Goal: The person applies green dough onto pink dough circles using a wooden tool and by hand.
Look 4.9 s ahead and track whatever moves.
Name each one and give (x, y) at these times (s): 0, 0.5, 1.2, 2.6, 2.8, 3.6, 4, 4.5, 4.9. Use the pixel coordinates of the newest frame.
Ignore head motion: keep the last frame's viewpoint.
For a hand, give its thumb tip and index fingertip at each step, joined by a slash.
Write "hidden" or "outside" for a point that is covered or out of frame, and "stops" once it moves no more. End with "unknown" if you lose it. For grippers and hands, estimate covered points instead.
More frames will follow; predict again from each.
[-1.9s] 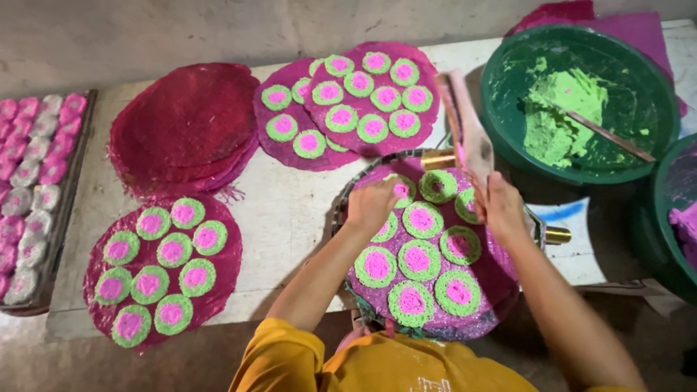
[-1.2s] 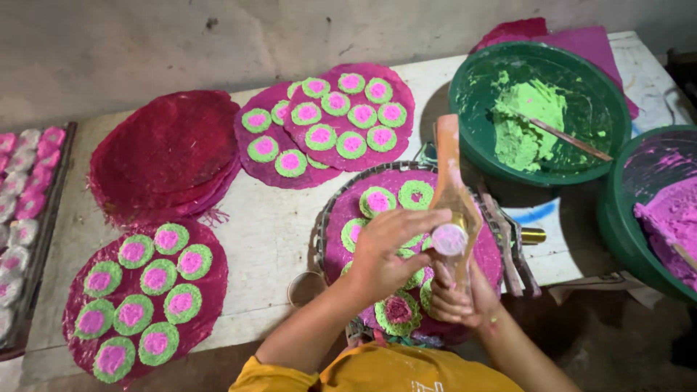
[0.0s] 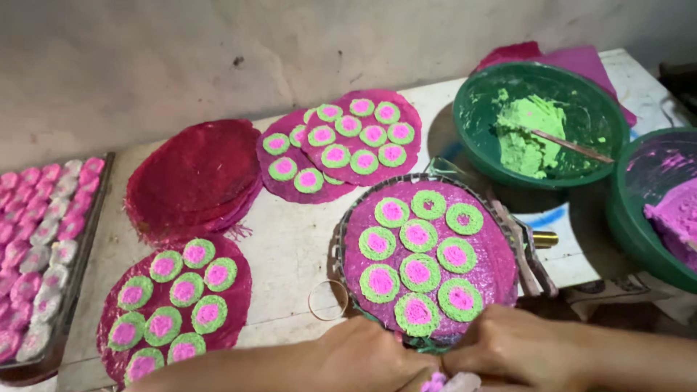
wooden press for pink dough: (452, 383) (389, 324) (498, 323) hidden (395, 247) (523, 231) (448, 226) (469, 241) (457, 225)
wooden spatula for pink dough: outside outside outside (684, 236) (661, 240) (598, 228) (538, 222) (523, 234) (509, 222)
left hand: (411, 379)/(410, 373) (349, 345)/(376, 334) (482, 368)/(485, 348) unknown
right hand: outside/(472, 376) (539, 296)/(528, 279) outside/(673, 385) outside (687, 253)/(688, 254) (637, 229)/(616, 231) (626, 229)/(591, 211) (559, 239)/(537, 225) (545, 231)/(525, 216)

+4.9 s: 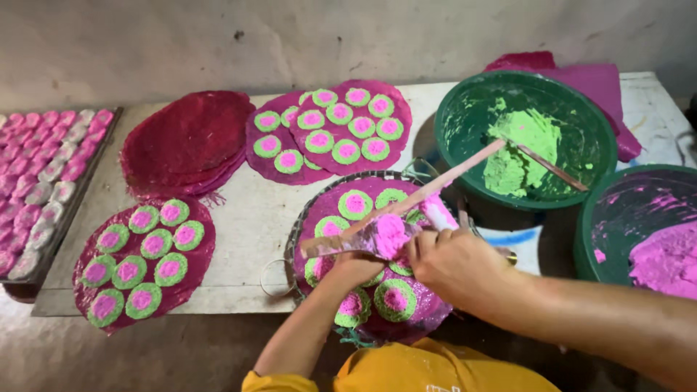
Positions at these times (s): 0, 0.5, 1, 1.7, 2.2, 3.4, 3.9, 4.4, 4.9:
wooden press for pink dough: (379, 233) (356, 212) (369, 199) (523, 272) (421, 295) (423, 197) (414, 183) (380, 185) (396, 178)
wooden spatula for pink dough: (409, 240) (401, 230) (414, 227) (691, 325) stops
left hand: (399, 240)/(397, 217) (381, 207)/(357, 182) (396, 195)/(369, 160) (475, 305)/(495, 295) (452, 325)/(454, 302) (342, 160)/(357, 157) (330, 142)/(340, 136) (301, 150)/(317, 150) (311, 141)/(335, 137)
right hand: (444, 256)/(430, 237) (428, 261)/(415, 229) (447, 263)/(439, 238) (609, 250)/(561, 190) (456, 310)/(447, 267) (453, 203)/(467, 240) (442, 191)/(443, 220) (407, 189)/(420, 215) (418, 181)/(423, 211)

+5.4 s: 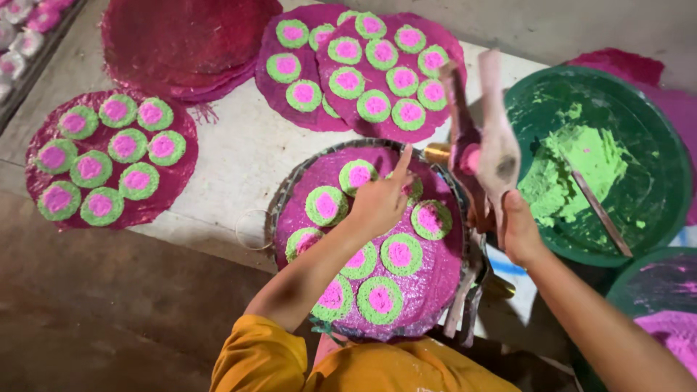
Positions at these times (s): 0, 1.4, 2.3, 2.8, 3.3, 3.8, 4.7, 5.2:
wooden press for pink dough: (490, 161) (526, 288) (528, 268) (535, 281) stops
round magenta mat with dough circles: (368, 242) (368, 242) (368, 242) (373, 244) (379, 244) (377, 246) (296, 189) (208, 177)
left hand: (401, 192)/(402, 144) (319, 301)/(328, 274) (278, 294)/(278, 275) (292, 205)/(290, 196) (298, 200)/(297, 190) (295, 206)/(293, 197) (168, 158)/(169, 149) (66, 179)/(57, 165)
right hand: (517, 194)/(476, 198) (529, 348)/(568, 345) (513, 340)/(552, 329) (442, 294)/(457, 293) (447, 295)/(451, 301) (445, 302)/(454, 304) (341, 196)/(346, 192) (255, 169)/(260, 163)

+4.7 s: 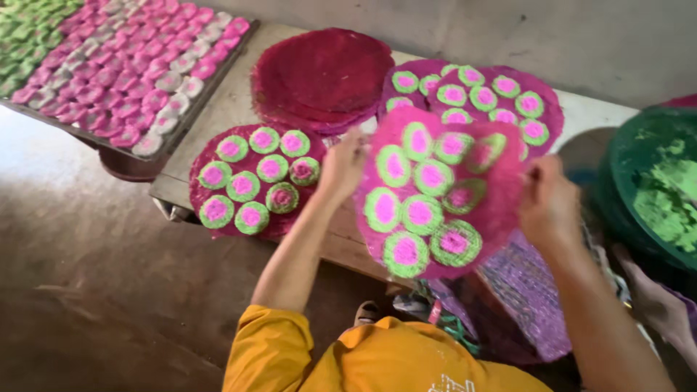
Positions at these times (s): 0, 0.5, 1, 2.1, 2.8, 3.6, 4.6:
wooden press for green dough: (610, 267) (610, 267) (610, 267) (610, 267) (610, 267) (610, 267) (668, 313)
round magenta mat with dough circles: (436, 194) (333, 187) (360, 184) stops
round woven tray with purple liner: (512, 283) (512, 283) (512, 283) (530, 265) (531, 264) (537, 267) (560, 252)
left hand: (367, 149)/(366, 143) (260, 170)/(255, 159) (168, 163)/(160, 152) (474, 286)/(474, 260) (484, 223)/(475, 197) (480, 206)/(474, 199) (551, 323)/(549, 307)
right hand: (525, 177)/(531, 173) (408, 172)/(412, 168) outside outside (654, 335)/outside (627, 331)/(675, 314) (679, 369)/(685, 352)

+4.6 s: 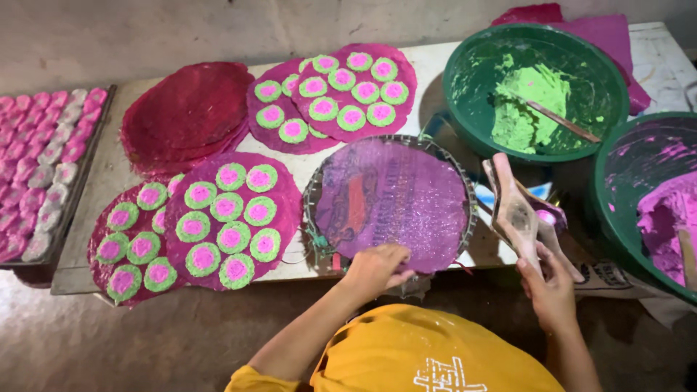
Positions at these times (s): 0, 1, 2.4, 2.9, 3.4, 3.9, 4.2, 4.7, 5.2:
wooden press for green dough: (514, 216) (503, 226) (453, 321) (473, 345) (441, 244) (424, 182) (412, 164) (439, 153) (376, 148)
wooden spatula for green dough: (561, 121) (561, 121) (561, 121) (561, 121) (561, 121) (536, 112) (569, 91) (579, 108) (573, 69)
round woven tray with purple liner: (390, 205) (390, 207) (404, 196) stops
left hand: (406, 269)/(401, 256) (367, 267)/(376, 250) (472, 321)/(483, 304) (460, 340)/(477, 342) (407, 250)/(445, 251) (438, 208)/(433, 198) (435, 182)/(427, 173) (467, 172)/(459, 164) (412, 161)/(408, 161)
right hand: (521, 262)/(527, 245) (446, 266)/(478, 235) (514, 364)/(511, 296) outside (602, 259)/(601, 236) (547, 126)/(551, 104) (597, 108)/(584, 101) (616, 121)/(593, 100) (587, 86)/(577, 80)

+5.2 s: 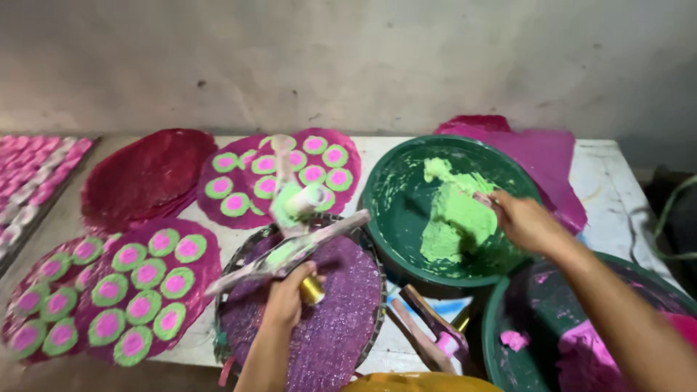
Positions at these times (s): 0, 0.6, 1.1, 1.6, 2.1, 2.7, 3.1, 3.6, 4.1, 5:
wooden press for green dough: (292, 242) (383, 223) (380, 219) (315, 239) (322, 271) (252, 240) (258, 244) (286, 291) (291, 285) (247, 257)
wooden spatula for green dough: (479, 196) (446, 183) (439, 202) (427, 231) (397, 263) (323, 270) (324, 264) (375, 265) (359, 269) (297, 275)
left hand: (312, 265)/(314, 263) (396, 241)/(396, 237) (396, 237)/(396, 232) (336, 238)/(324, 207) (330, 268)/(324, 244) (277, 241)/(257, 218) (279, 246)/(249, 223) (307, 289)/(294, 262) (306, 289)/(299, 260) (261, 256)/(235, 236)
right hand: (493, 214)/(488, 205) (453, 191)/(455, 187) (438, 211)/(439, 213) (457, 241)/(442, 233) (362, 287)/(346, 275) (347, 277)/(335, 256) (342, 272)/(335, 256) (338, 296)/(327, 284) (326, 295)/(317, 286) (309, 283)/(306, 265)

